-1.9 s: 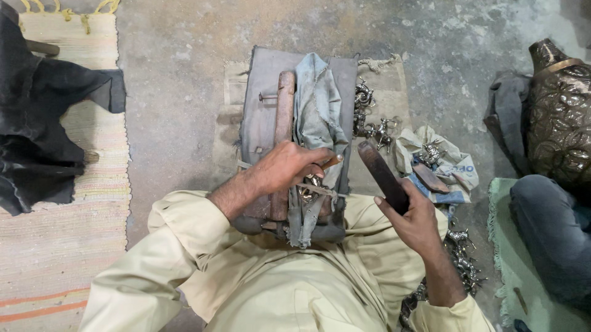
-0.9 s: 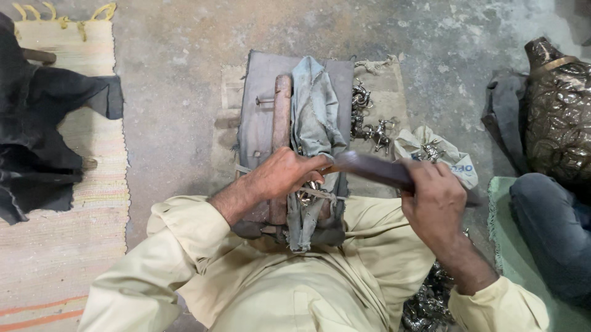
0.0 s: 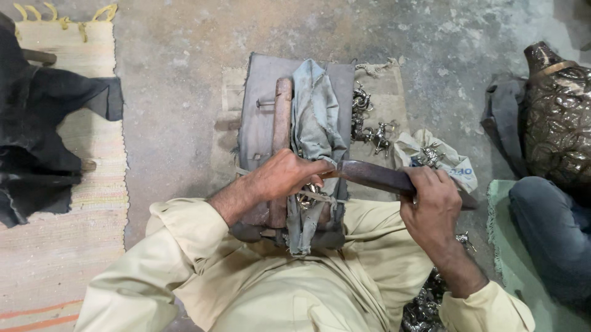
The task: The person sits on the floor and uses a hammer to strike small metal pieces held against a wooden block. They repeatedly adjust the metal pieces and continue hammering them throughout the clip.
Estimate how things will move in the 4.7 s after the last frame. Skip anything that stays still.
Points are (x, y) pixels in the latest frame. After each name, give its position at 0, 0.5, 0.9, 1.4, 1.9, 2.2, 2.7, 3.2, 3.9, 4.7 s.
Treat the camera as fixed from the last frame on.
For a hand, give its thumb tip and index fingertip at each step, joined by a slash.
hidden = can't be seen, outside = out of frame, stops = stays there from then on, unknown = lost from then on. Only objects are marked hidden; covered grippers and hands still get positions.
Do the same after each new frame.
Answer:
dark wooden mallet stick: (397, 182) (401, 185) (401, 156) (417, 143) (396, 161) (389, 167) (400, 168) (377, 168) (387, 175) (390, 175)
small brown chisel: (326, 172) (322, 170) (328, 162) (329, 162) (331, 164) (333, 165) (326, 172) (312, 169) (298, 168) (304, 174)
left hand: (315, 185)/(329, 168) (320, 182)/(324, 166) (325, 176)/(327, 156) (325, 175)/(329, 154) (325, 176)/(330, 158) (325, 178)/(334, 158) (318, 184)/(325, 168) (312, 176)/(312, 158) (293, 175)/(300, 160) (292, 182)/(306, 167)
right hand: (405, 192)/(405, 172) (404, 199)/(401, 173) (398, 169)/(405, 152) (394, 161)/(405, 150) (396, 174)/(402, 155) (395, 178)/(401, 163) (398, 176)/(409, 159) (371, 191)/(381, 175) (392, 181)/(388, 161) (390, 179)/(394, 161)

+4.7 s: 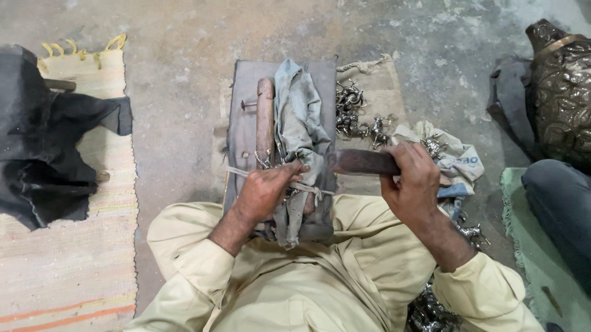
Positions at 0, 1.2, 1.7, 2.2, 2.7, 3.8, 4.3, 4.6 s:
dark wooden mallet stick: (380, 164) (324, 171) (337, 159) (365, 146) (372, 118) (390, 127) (391, 131) (378, 128)
small brown chisel: (298, 172) (267, 166) (281, 156) (308, 154) (309, 153) (309, 161) (304, 163) (311, 160)
left hand: (287, 180)/(299, 163) (278, 179)/(272, 161) (291, 171)/(284, 153) (311, 166)/(305, 150) (311, 165)/(307, 149) (310, 171)/(308, 153) (307, 171)/(304, 158) (314, 169)/(307, 156)
right hand: (383, 169)/(383, 149) (308, 192)/(328, 169) (326, 187)/(337, 177) (366, 162)/(375, 144) (388, 137)/(378, 117) (392, 133)/(380, 116) (395, 138)/(378, 120) (384, 137)/(379, 115)

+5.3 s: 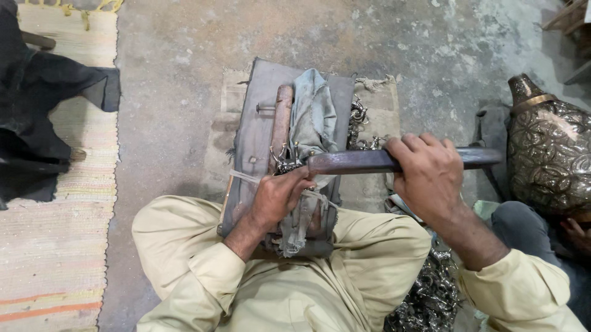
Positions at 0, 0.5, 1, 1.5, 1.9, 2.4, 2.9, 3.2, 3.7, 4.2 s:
dark wooden mallet stick: (397, 160) (383, 154) (366, 162) (381, 159) (394, 150) (385, 140) (378, 148) (376, 141) (371, 130) (384, 131)
small brown chisel: (308, 175) (313, 173) (303, 166) (309, 168) (311, 162) (315, 159) (313, 158) (313, 163) (317, 161) (319, 161)
left hand: (308, 183)/(309, 168) (306, 183)/(309, 169) (301, 172)/(303, 158) (305, 172)/(314, 162) (314, 169)/(314, 154) (317, 170)/(314, 153) (311, 166)/(312, 151) (309, 168)/(315, 158) (314, 166)/(320, 156) (319, 171)/(321, 154)
right hand: (400, 162)/(392, 147) (397, 164)/(391, 146) (377, 181)/(384, 164) (396, 158)/(384, 141) (401, 148)/(395, 134) (401, 144)/(395, 124) (397, 153)/(391, 132) (392, 138)/(381, 128) (393, 132)/(381, 117) (397, 131)/(390, 117)

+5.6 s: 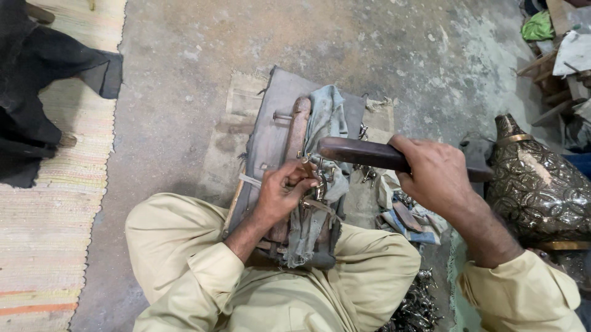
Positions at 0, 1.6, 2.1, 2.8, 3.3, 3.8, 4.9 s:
dark wooden mallet stick: (397, 159) (366, 267) (366, 267) (366, 267) (312, 281) (352, 229) (376, 153)
small brown chisel: (306, 169) (226, 166) (230, 178) (252, 184) (272, 167) (282, 171) (284, 170)
left hand: (314, 182)/(313, 167) (249, 180)/(246, 166) (241, 190)/(235, 176) (260, 197)/(257, 183) (281, 181)/(276, 164) (294, 176)/(285, 161) (296, 176)/(286, 162)
right hand: (402, 169)/(396, 150) (318, 253)/(315, 253) outside outside (308, 263)/(318, 246) (354, 226)/(346, 227) (378, 163)/(371, 142)

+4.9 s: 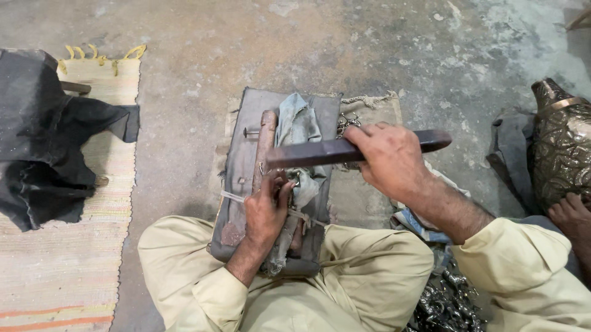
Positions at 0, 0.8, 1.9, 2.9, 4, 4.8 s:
dark wooden mallet stick: (358, 149) (368, 156) (354, 152) (372, 170) (350, 170) (368, 156)
small brown chisel: (277, 180) (282, 185) (289, 181) (290, 192) (283, 180) (287, 185)
left hand: (290, 184)/(279, 172) (293, 189)/(285, 178) (291, 192)/(287, 178) (289, 199)/(291, 187) (292, 185)/(283, 171) (295, 191)/(289, 177)
right hand: (363, 159)/(349, 139) (374, 164)/(357, 142) (366, 168)/(364, 143) (382, 178)/(367, 161) (346, 183)/(354, 169) (369, 161)/(358, 147)

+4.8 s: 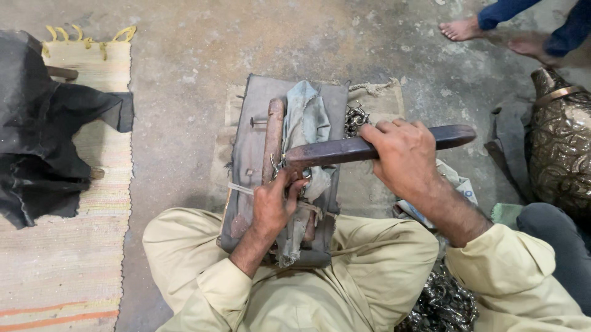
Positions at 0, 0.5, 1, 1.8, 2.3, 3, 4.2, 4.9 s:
dark wooden mallet stick: (377, 146) (372, 148) (351, 152) (348, 215) (357, 234) (363, 191) (377, 143) (398, 171)
small brown chisel: (293, 175) (293, 175) (283, 177) (236, 172) (274, 163) (306, 176) (309, 177) (312, 179)
left hand: (300, 181)/(294, 168) (302, 185)/(296, 173) (290, 184)/(285, 173) (246, 184)/(241, 168) (281, 181)/(280, 165) (308, 187)/(305, 166) (308, 188)/(308, 169) (311, 191)/(314, 171)
right hand: (378, 151)/(367, 137) (377, 160)/(367, 141) (356, 159)/(350, 140) (330, 226)/(335, 222) (340, 235)/(344, 233) (357, 206)/(368, 196) (383, 163)/(383, 147) (396, 178)/(392, 157)

